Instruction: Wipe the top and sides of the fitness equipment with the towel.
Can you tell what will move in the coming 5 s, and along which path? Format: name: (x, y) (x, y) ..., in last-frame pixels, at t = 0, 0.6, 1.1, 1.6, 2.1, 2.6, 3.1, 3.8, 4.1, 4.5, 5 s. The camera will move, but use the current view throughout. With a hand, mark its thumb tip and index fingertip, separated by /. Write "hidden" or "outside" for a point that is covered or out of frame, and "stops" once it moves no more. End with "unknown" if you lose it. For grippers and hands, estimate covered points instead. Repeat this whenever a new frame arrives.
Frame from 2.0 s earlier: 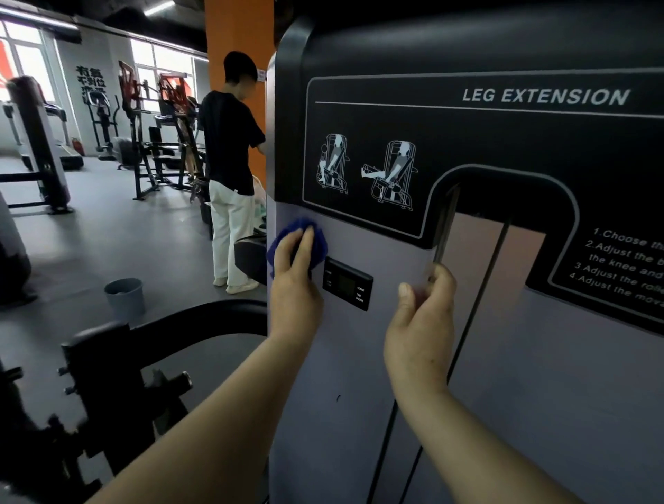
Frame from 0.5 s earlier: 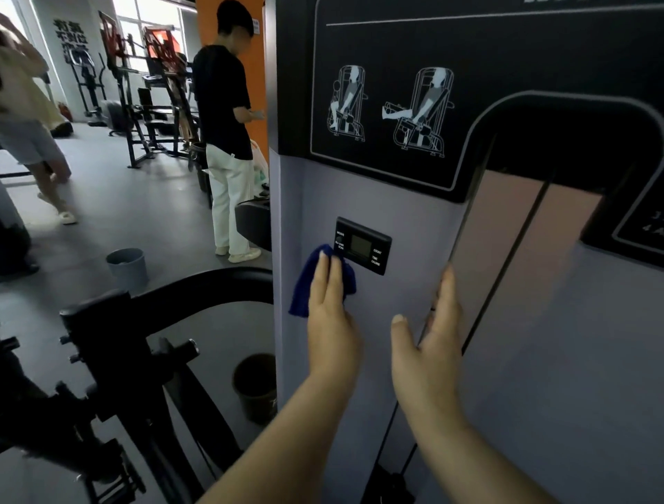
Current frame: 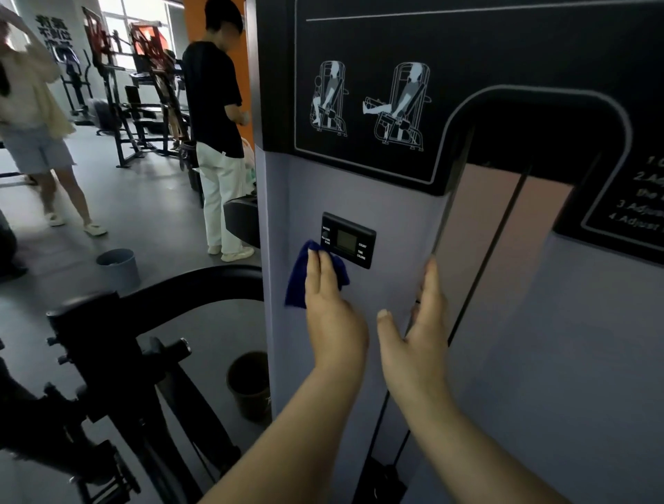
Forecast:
blue towel: (315, 273) (381, 250) (388, 243) (385, 307) (371, 361) (348, 371) (359, 363) (370, 326) (381, 357) (378, 366) (378, 373)
left hand: (336, 297)/(317, 246) (389, 293)/(394, 237) (385, 291)/(414, 235) (405, 338)/(408, 306) (377, 387)/(398, 367) (346, 398)/(336, 350) (358, 391)/(351, 345) (390, 354)/(396, 319) (370, 388)/(389, 359) (368, 393)/(388, 369) (378, 400)/(394, 370)
right hand: (380, 309)/(432, 253) (426, 290)/(428, 258) (422, 318)/(411, 302) (413, 352)/(411, 317) (402, 373)/(399, 344) (391, 382)/(394, 350) (388, 389)/(394, 350) (397, 382)/(392, 356) (404, 377)/(392, 359) (405, 379)/(392, 367) (410, 384)/(395, 370)

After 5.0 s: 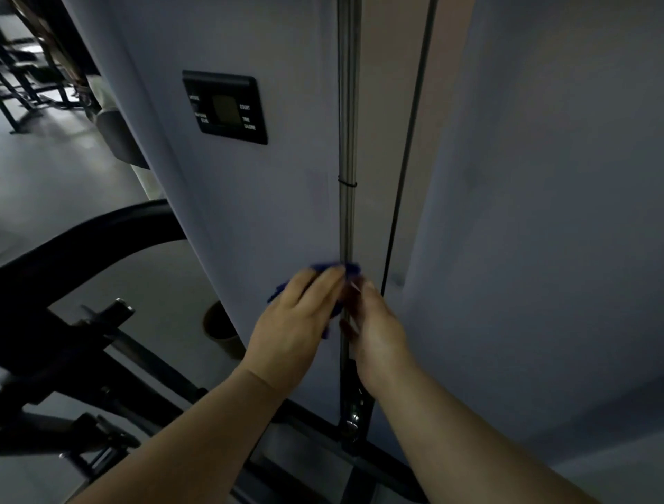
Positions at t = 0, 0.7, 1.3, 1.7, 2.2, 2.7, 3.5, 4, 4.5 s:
blue towel: (322, 277) (301, 239) (244, 218) (223, 184) (270, 208) (300, 172) (225, 237) (153, 147) (214, 273)
left hand: (326, 306)/(340, 271) (318, 275)/(304, 223) (244, 219)/(205, 160) (232, 213)/(202, 146) (318, 232)/(297, 185) (314, 210)/(311, 170) (217, 237)/(197, 185) (159, 174)/(117, 106) (188, 262)/(169, 218)
right hand: (360, 281)/(344, 272) (338, 233)/(348, 206) (285, 216)/(345, 180) (282, 222)/(343, 178) (322, 206)/(340, 181) (357, 216)/(336, 206) (262, 255)/(251, 197) (250, 274)/(226, 209) (267, 325)/(249, 282)

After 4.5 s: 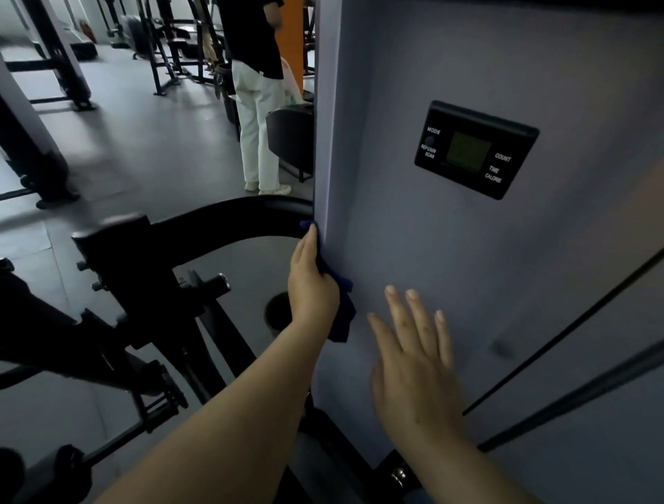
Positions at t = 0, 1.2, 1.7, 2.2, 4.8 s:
blue towel: (336, 291) (357, 306) (401, 331) (461, 364) (387, 356)
left hand: (315, 273)/(310, 224) (355, 331)/(349, 277) unknown
right hand: (383, 369)/(376, 317) (443, 383)/(428, 346) (478, 407)/(481, 354) (476, 390)/(474, 353) (408, 416)/(439, 417)

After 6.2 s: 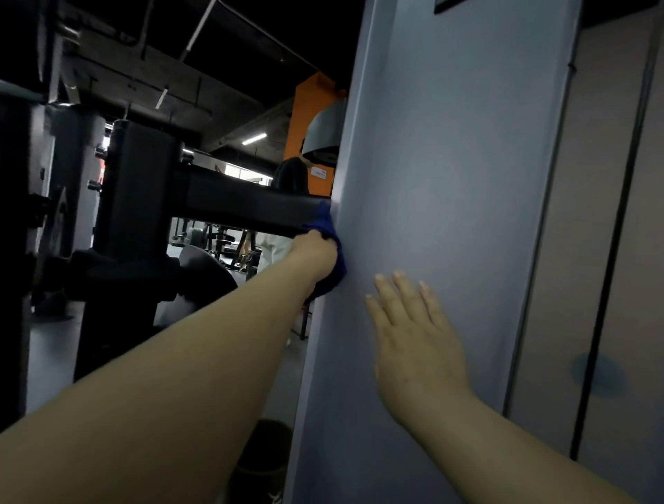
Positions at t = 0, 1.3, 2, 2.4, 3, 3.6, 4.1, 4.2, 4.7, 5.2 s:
blue towel: (330, 253) (384, 328) (493, 362) (475, 421) (433, 448) (361, 335) (322, 320) (321, 360) (296, 387) (307, 387)
left hand: (332, 241)/(321, 241) (367, 365)/(373, 315) (453, 379)/(491, 345) (478, 429)/(502, 404) (434, 458)/(425, 420) (351, 355)/(352, 333) (314, 350)/(312, 321) (315, 388)/(312, 354) (288, 409)/(300, 396) (295, 407)/(309, 397)
right hand: (374, 337)/(368, 269) (451, 436)/(464, 359) (511, 476)/(510, 420) outside/(502, 464) outside/(499, 450) (411, 462)/(395, 379) (417, 490)/(389, 428) (385, 473)/(362, 401) (380, 490)/(355, 416) outside

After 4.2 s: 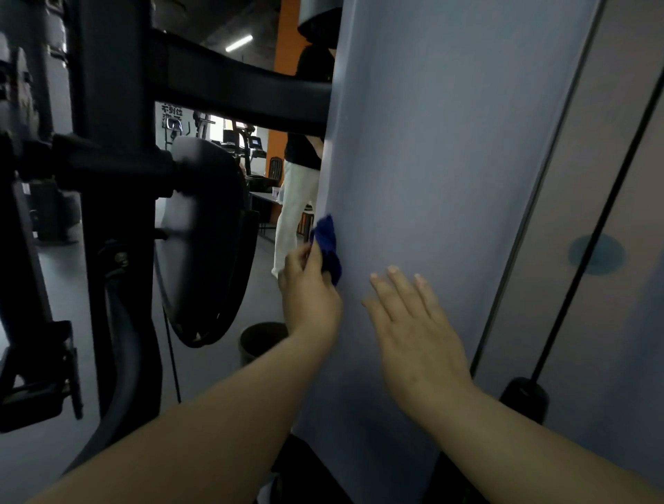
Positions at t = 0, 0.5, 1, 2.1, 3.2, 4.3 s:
blue towel: (326, 246) (302, 275) (313, 271) (407, 333) (447, 431) (388, 462)
left hand: (321, 272)/(317, 242) (296, 293)/(306, 283) (303, 288)/(315, 279) (395, 354)/(406, 321) (424, 441)/(435, 405) (381, 473)/(381, 448)
right hand: (387, 333)/(367, 274) (382, 348)/(360, 290) (396, 420)/(376, 373) (435, 400)/(483, 338) (446, 494)/(444, 425) outside/(433, 439)

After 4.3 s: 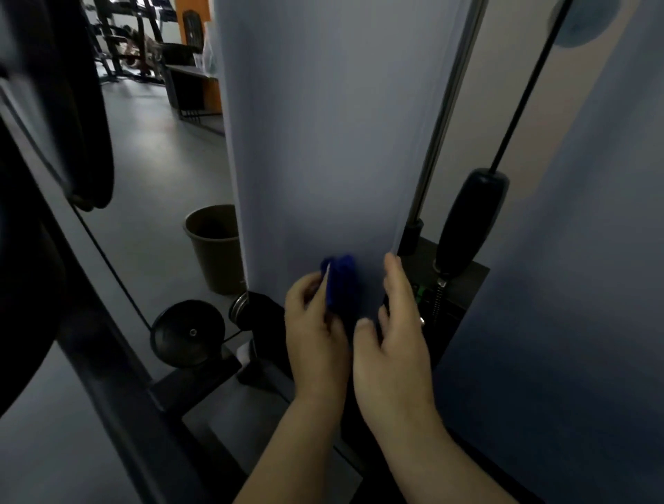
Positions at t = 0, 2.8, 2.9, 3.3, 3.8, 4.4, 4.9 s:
blue towel: (342, 284) hidden (240, 263) (259, 241) (288, 195) (370, 284) (347, 305)
right hand: (363, 314)/(384, 241) (319, 340)/(302, 311) (324, 339)/(307, 312) (340, 360)/(321, 329) (352, 355)/(335, 322) (387, 316)/(403, 252) (392, 325)/(390, 272)

